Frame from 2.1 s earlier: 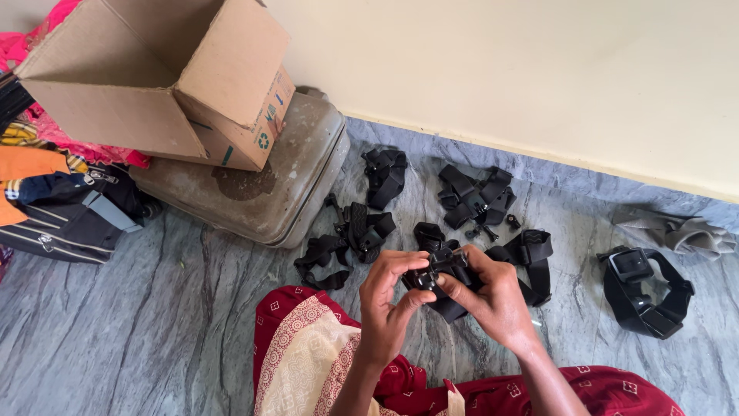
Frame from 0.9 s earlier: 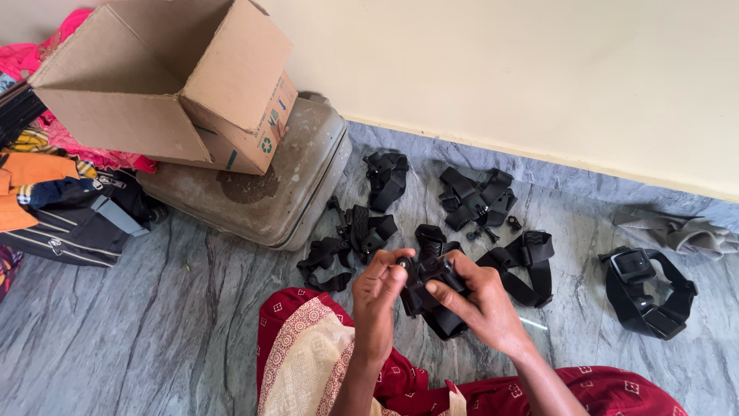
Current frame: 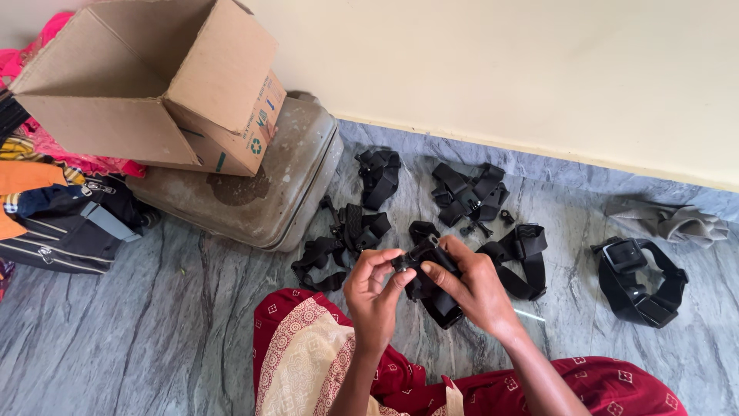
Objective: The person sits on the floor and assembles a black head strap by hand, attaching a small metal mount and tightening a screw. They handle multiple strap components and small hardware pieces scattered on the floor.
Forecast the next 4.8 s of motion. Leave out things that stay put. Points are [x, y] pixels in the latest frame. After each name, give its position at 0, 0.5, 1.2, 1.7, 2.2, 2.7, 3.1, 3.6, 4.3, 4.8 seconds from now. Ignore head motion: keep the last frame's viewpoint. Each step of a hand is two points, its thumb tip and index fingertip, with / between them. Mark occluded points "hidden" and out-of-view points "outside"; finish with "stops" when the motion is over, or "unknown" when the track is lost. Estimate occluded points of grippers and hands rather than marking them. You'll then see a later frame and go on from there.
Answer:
black head strap with mount: [435, 284] [435, 284] [496, 278] [470, 264] [389, 284] [355, 325] [355, 325] [355, 325] [355, 325] [382, 290]
black head strap with mount: [639, 281] [639, 281] [639, 281] [639, 281] [634, 282] [541, 236] [472, 302] [442, 314] [559, 251] [623, 275]
left hand: [410, 272]/[399, 255] [422, 285]/[420, 267] [407, 286]/[396, 279] [394, 277]/[380, 278] [364, 298]/[360, 282] [409, 287]/[401, 263] [455, 268]/[453, 242] [431, 263]/[433, 258] [390, 265]/[381, 251] [398, 296]/[395, 280]
right hand: [424, 267]/[441, 263] [434, 284]/[442, 266] [416, 277]/[428, 267] [457, 234]/[464, 209] [582, 260]/[592, 259] [558, 234]/[560, 228] [476, 257]/[486, 238] [453, 268]/[466, 246] [590, 225]/[607, 218] [579, 236]/[590, 220]

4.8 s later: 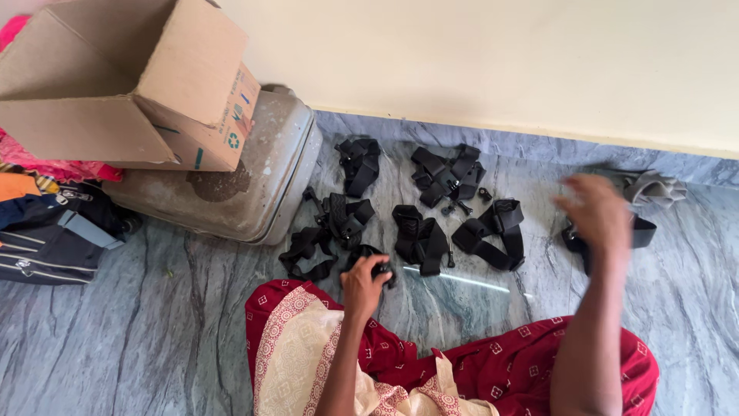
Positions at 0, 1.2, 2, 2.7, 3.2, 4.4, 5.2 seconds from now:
black head strap with mount: [369, 263] [628, 235] stops
black head strap with mount: [420, 239] [420, 239] [391, 236] [395, 257] [393, 256] [361, 237] [393, 258]
left hand: [388, 276]/[384, 261] [397, 252]/[392, 242] [402, 264]/[391, 254] [358, 237]/[385, 225] [368, 238]/[380, 221] [360, 239]/[389, 261] [393, 246]/[389, 234]
right hand: [555, 203]/[564, 187] [437, 230]/[444, 215] [407, 226]/[398, 219] [416, 274]/[393, 226] [408, 253]/[390, 228] [398, 265]/[377, 262] [414, 241]/[406, 227]

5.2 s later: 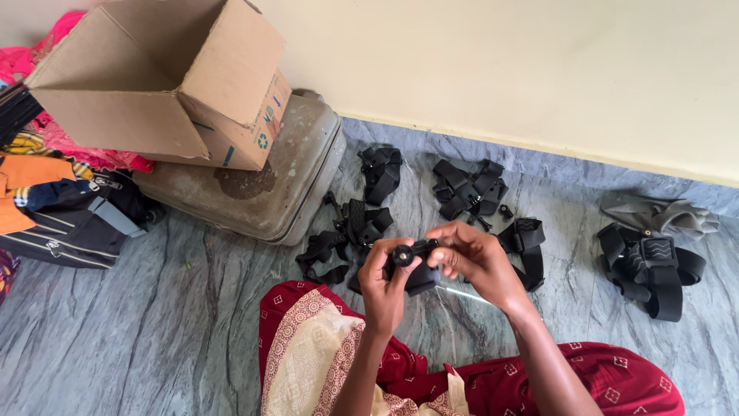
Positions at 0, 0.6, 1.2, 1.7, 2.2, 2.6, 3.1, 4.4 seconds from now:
black head strap with mount: [418, 268] [428, 282] [449, 288] [422, 287] [429, 293] [430, 278] [429, 277] [428, 292]
black thumb screw: [427, 245] hidden hidden [435, 250] [442, 252] [441, 246] [441, 243] [443, 255]
small round mount adapter: [403, 255] [413, 257] [430, 265] [405, 245] [412, 247] [412, 244] [415, 246] [414, 251]
left hand: [415, 256]/[411, 243] [417, 259]/[420, 244] [430, 266]/[432, 252] [410, 255]/[416, 247] [418, 255]/[420, 253] [419, 254]/[419, 252] [420, 255]/[422, 245] [418, 258]/[420, 251]
right hand: [435, 253]/[429, 238] [441, 243]/[447, 240] [453, 239]/[472, 259] [452, 271]/[451, 221] [455, 263]/[456, 225] [455, 257]/[457, 221] [454, 249]/[453, 221] [461, 258]/[457, 233]

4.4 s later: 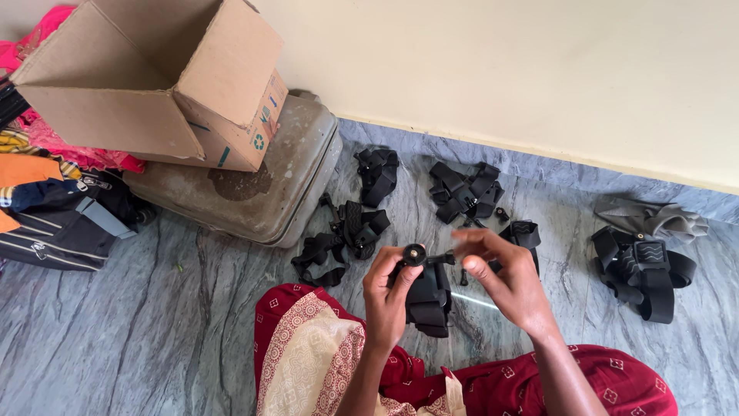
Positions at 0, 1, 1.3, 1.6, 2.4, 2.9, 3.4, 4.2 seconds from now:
black thumb screw: [443, 259] [446, 260] [448, 262] [450, 260] [460, 257] [480, 251] [476, 257] [493, 263]
right hand: [461, 262]/[457, 237] [459, 273]/[452, 255] [456, 260]/[453, 253] [457, 266]/[456, 241] [468, 270]/[464, 250] [487, 258]/[478, 242] [479, 265]/[470, 250] [503, 236]/[492, 249]

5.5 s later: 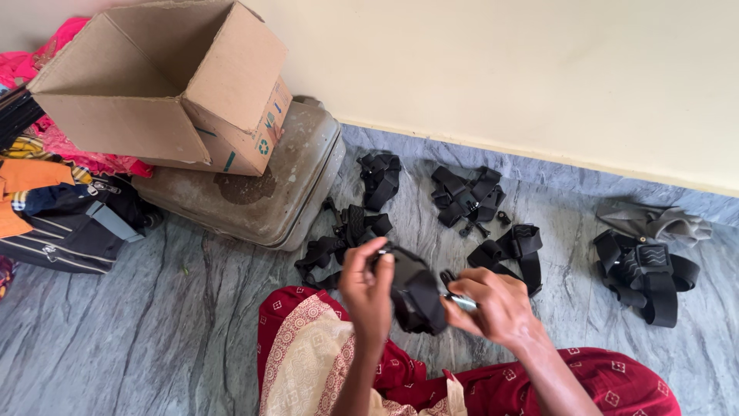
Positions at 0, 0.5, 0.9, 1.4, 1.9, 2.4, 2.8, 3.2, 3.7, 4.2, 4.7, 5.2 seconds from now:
black head strap with mount: [413, 289] [420, 278] [429, 278] [434, 282] [429, 274] [426, 274] [432, 277] [434, 288] [439, 300] [444, 310] [434, 323] [435, 332]
black thumb screw: [460, 300] [494, 277] hidden hidden hidden hidden hidden hidden hidden [520, 238] [526, 220] [489, 260]
small round mount adapter: [448, 280] [480, 253] [479, 255] [465, 247] [457, 265] [453, 270] [452, 271] [451, 270] [448, 267] [428, 257] [419, 267] [436, 280]
left hand: [386, 256]/[385, 240] [403, 261]/[397, 242] [420, 267]/[414, 247] [423, 270]/[419, 252] [421, 272]/[416, 257] [422, 273]/[418, 261] [427, 274]/[424, 261] [433, 276]/[430, 261] [436, 281]/[435, 265] [422, 270]/[428, 255] [418, 284]/[429, 270] [435, 298]/[443, 279]
right hand: [438, 297]/[457, 279] [506, 254]/[468, 239] [503, 241]/[460, 257] [468, 259]/[467, 233] [452, 282]/[457, 252] [450, 290]/[452, 262] [449, 291]/[454, 260] [452, 288]/[453, 255] [451, 283]/[447, 252] [528, 226]/[528, 210] [518, 227]/[525, 205] [484, 268]/[466, 259]

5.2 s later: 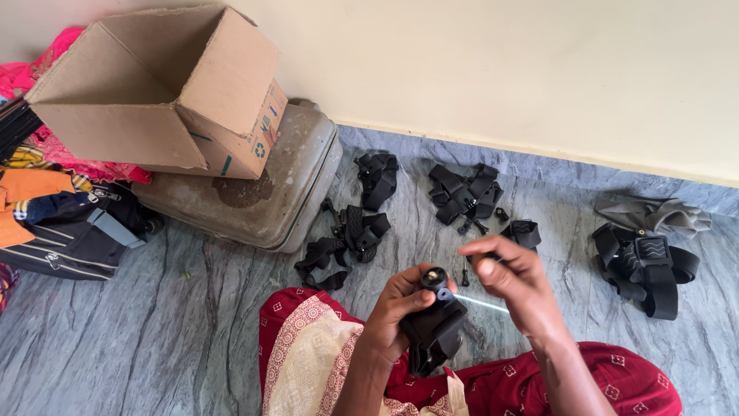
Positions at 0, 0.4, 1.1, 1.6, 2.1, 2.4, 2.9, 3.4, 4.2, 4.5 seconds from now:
black head strap with mount: [433, 329] [444, 341] [439, 338] [433, 308] [438, 313] [426, 300] [426, 296] [429, 299] [430, 300] [434, 305]
black thumb screw: [485, 257] hidden hidden [468, 266] [461, 264] [448, 262] [453, 266] [445, 261] [453, 266] [454, 267]
small round mount adapter: [433, 277] [443, 281] [439, 286] [419, 265] [419, 263] [403, 258] [414, 264] [409, 257] [417, 262] [417, 264]
left hand: [432, 295]/[440, 277] [437, 296]/[453, 278] [441, 301]/[448, 295] [426, 274]/[431, 268] [425, 274]/[430, 269] [411, 266]/[417, 262] [417, 268]/[417, 263] [415, 264]/[420, 260] [422, 269]/[425, 262] [421, 270]/[425, 264]
right hand: [480, 264]/[463, 256] [457, 281]/[441, 285] [473, 266]/[439, 265] [475, 272]/[474, 248] [464, 274]/[467, 251] [453, 275]/[451, 256] [453, 273]/[469, 257] [460, 273]/[455, 260] [464, 271]/[477, 262] [465, 271]/[476, 262]

